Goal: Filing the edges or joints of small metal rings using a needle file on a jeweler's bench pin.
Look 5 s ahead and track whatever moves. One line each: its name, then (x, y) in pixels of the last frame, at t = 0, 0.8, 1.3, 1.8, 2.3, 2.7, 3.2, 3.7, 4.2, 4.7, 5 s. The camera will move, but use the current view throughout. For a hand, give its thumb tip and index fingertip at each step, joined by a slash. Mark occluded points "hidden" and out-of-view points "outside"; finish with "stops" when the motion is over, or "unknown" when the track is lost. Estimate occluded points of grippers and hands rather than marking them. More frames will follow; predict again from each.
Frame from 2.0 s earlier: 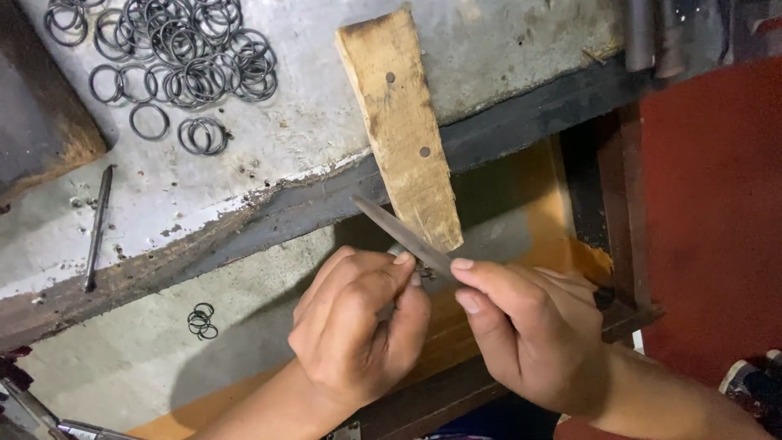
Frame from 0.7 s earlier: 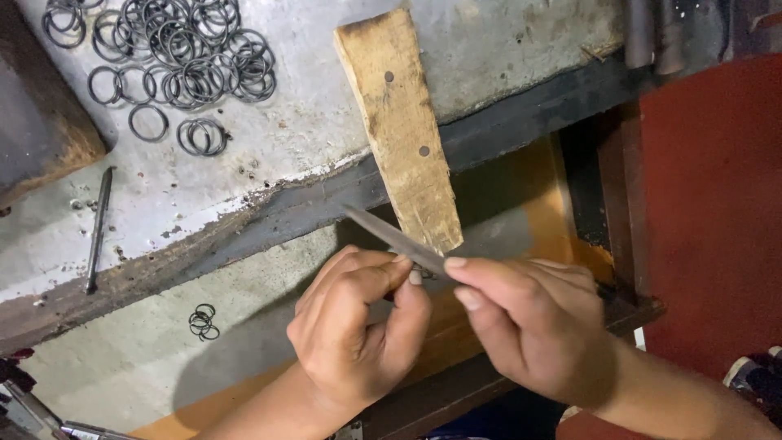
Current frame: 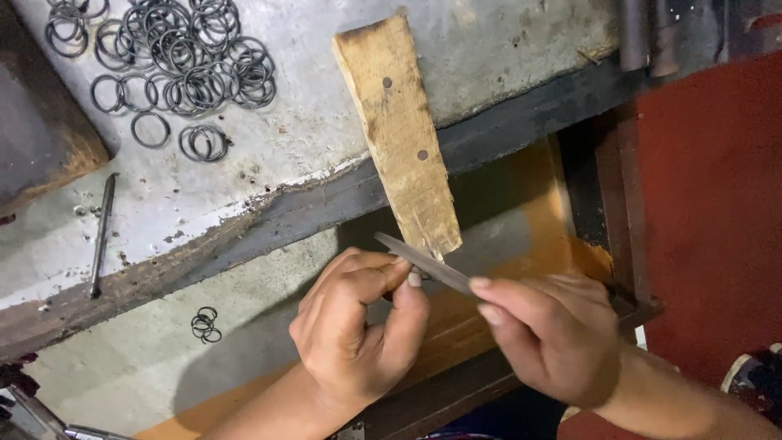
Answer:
steel needle file: (442, 273) (430, 260) (434, 265) (480, 270) (412, 255) (506, 272) (413, 239) (495, 266) (476, 275) (499, 307) (506, 321)
small dark interlinked metal rings: (418, 271) (416, 270) (417, 273) (415, 265) (412, 271) (408, 272) (408, 271) (407, 270) (444, 362) (458, 363) (462, 365)
left hand: (404, 269)/(398, 280) (406, 267)/(396, 275) (409, 269)/(398, 276) (406, 273)/(403, 271) (402, 274)/(400, 278) (403, 269)/(398, 279) (395, 274)/(393, 285) (403, 267)/(396, 282) (443, 362)/(433, 359) (454, 364)/(458, 350) (450, 370)/(461, 359)
right hand: (488, 305)/(485, 284) (482, 298)/(474, 275) (485, 302)/(480, 276) (522, 313)/(517, 286) (457, 295)/(463, 267) (530, 315)/(537, 283) (450, 306)/(461, 266) (511, 327)/(519, 292) (467, 364)/(452, 336) (471, 376)/(475, 352) (481, 371)/(477, 344)

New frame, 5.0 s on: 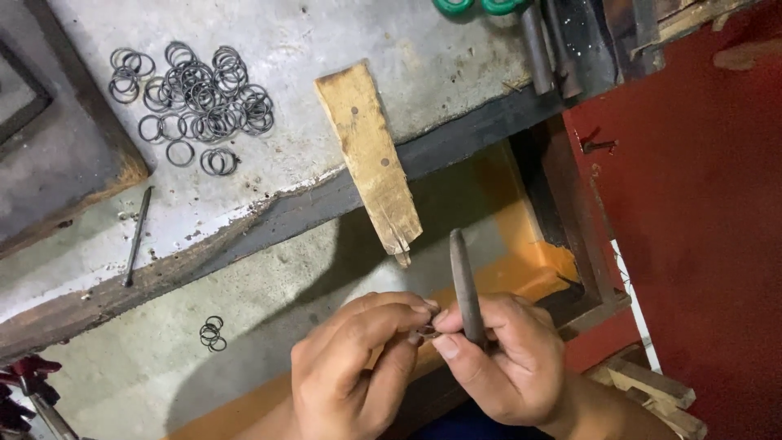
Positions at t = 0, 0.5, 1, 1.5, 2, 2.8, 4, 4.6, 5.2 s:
steel needle file: (467, 297) (459, 276) (429, 253) (436, 269) (433, 296) (432, 291) (460, 250) (442, 286) (425, 254)
small dark interlinked metal rings: (428, 330) (426, 330) (414, 315) (379, 254) (387, 260) (388, 255) (390, 263) (405, 306) (393, 260)
left hand: (414, 328)/(421, 316) (424, 344)/(421, 335) (417, 329)/(400, 316) (383, 270)/(367, 247) (387, 275)/(372, 261) (393, 275)/(378, 251) (388, 279)/(385, 260) (379, 300)/(399, 292) (384, 262)/(382, 258)
right hand: (447, 340)/(444, 320) (449, 341)/(439, 331) (434, 312)/(427, 313) (449, 323)/(446, 258) (459, 338)/(439, 290) (464, 335)/(441, 288) (468, 309)/(465, 246) (424, 317)/(427, 313) (451, 305)/(446, 256)

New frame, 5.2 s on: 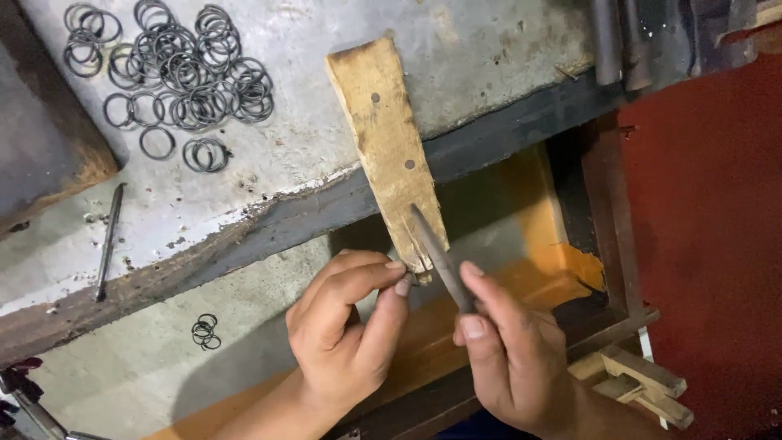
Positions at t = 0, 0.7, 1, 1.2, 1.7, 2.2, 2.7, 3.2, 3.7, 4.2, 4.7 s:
steel needle file: (445, 265) (415, 268) (454, 281) (395, 251) (427, 267) (453, 277) (458, 284) (467, 288) (467, 285) (459, 281) (465, 313)
small dark interlinked metal rings: (411, 277) (405, 273) (411, 275) (409, 276) (410, 275) (411, 274) (410, 277) (411, 275) (412, 276) (410, 274) (438, 367)
left hand: (400, 279)/(399, 274) (404, 280)/(396, 275) (402, 280)/(395, 276) (399, 280)/(395, 277) (402, 283)/(396, 276) (401, 282)/(396, 275) (401, 281)/(393, 276) (402, 280)/(395, 275) (403, 282)/(393, 275) (405, 280)/(394, 274) (444, 359)/(440, 347)
right hand: (471, 325)/(469, 269) (461, 310)/(443, 277) (491, 317)/(477, 285) (449, 298)/(427, 258) (483, 310)/(461, 274) (499, 314)/(481, 281) (514, 324)/(487, 287) (523, 328)/(502, 297) (526, 329)/(503, 289) (512, 323)/(488, 289) (457, 372)/(449, 356)

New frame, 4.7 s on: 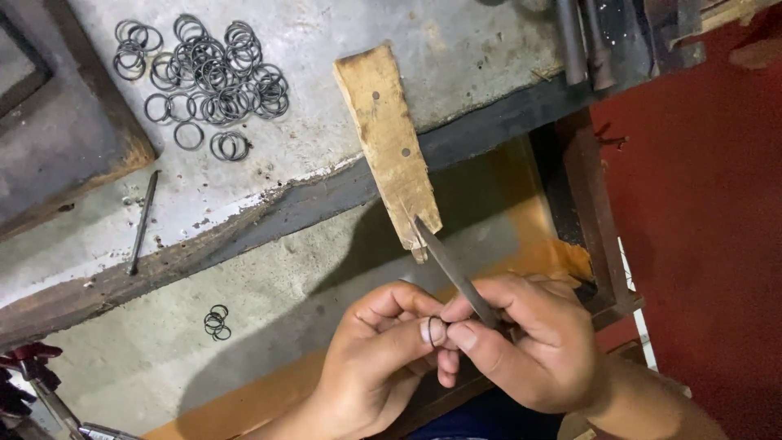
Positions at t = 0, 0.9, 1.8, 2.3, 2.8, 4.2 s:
steel needle file: (458, 276) (431, 308) (486, 209) (461, 260) (452, 291) (445, 289)
small dark interlinked metal rings: (436, 331) (434, 331) (403, 261) (407, 252) stops
left hand: (442, 330)/(438, 320) (428, 328)/(431, 322) (405, 275)/(395, 273) (412, 263)/(398, 265) (418, 261)/(413, 264) (418, 267)/(410, 266)
right hand: (451, 326)/(445, 315) (454, 325)/(444, 306) (475, 265)/(462, 266) (491, 318)/(487, 281) (488, 345)/(484, 307) (488, 338)/(475, 304)

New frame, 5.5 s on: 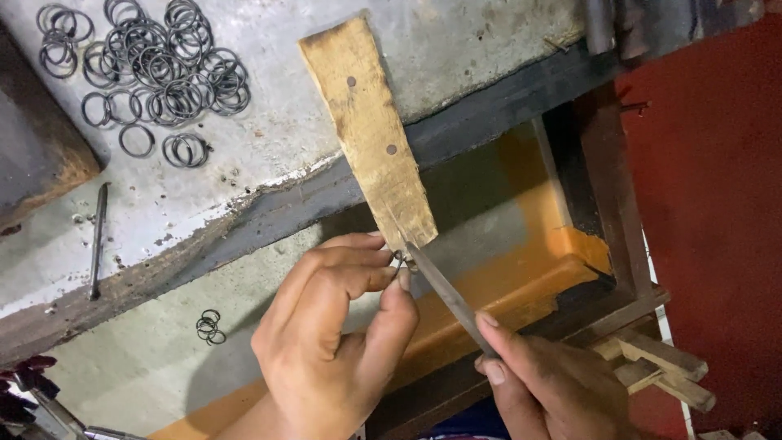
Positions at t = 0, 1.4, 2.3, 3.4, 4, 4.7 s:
steel needle file: (452, 299) (452, 303) (456, 288) (429, 263) (434, 275) (437, 253)
left hand: (395, 271)/(387, 281) (396, 274)/(385, 284) (401, 274)/(392, 289) (398, 274)/(387, 284) (394, 264)/(391, 302) (399, 276)/(390, 280)
right hand: (503, 355)/(489, 318) (493, 357)/(486, 322) (509, 349)/(497, 306) (486, 323)/(468, 287) (489, 331)/(471, 299) (492, 323)/(473, 267)

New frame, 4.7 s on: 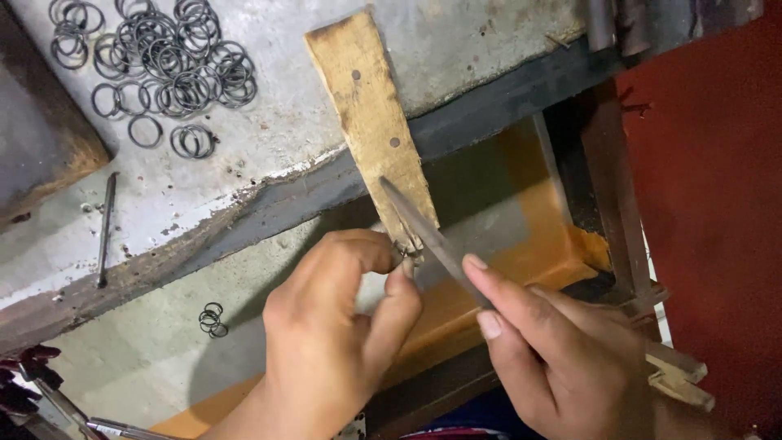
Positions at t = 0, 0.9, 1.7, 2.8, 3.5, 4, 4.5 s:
steel needle file: (437, 244) (436, 271) (422, 367) (409, 387) (370, 402) (299, 330) (317, 403)
small dark interlinked metal rings: (406, 253) (391, 253) outside outside (380, 426) (311, 388) outside
left hand: (400, 267)/(391, 270) (396, 267)/(389, 274) outside outside (361, 387)/(372, 399) (313, 402)/(311, 379) outside
right hand: (492, 314)/(473, 259) (479, 331)/(465, 281) outside outside outside (321, 390)/(326, 387) outside/(321, 439)

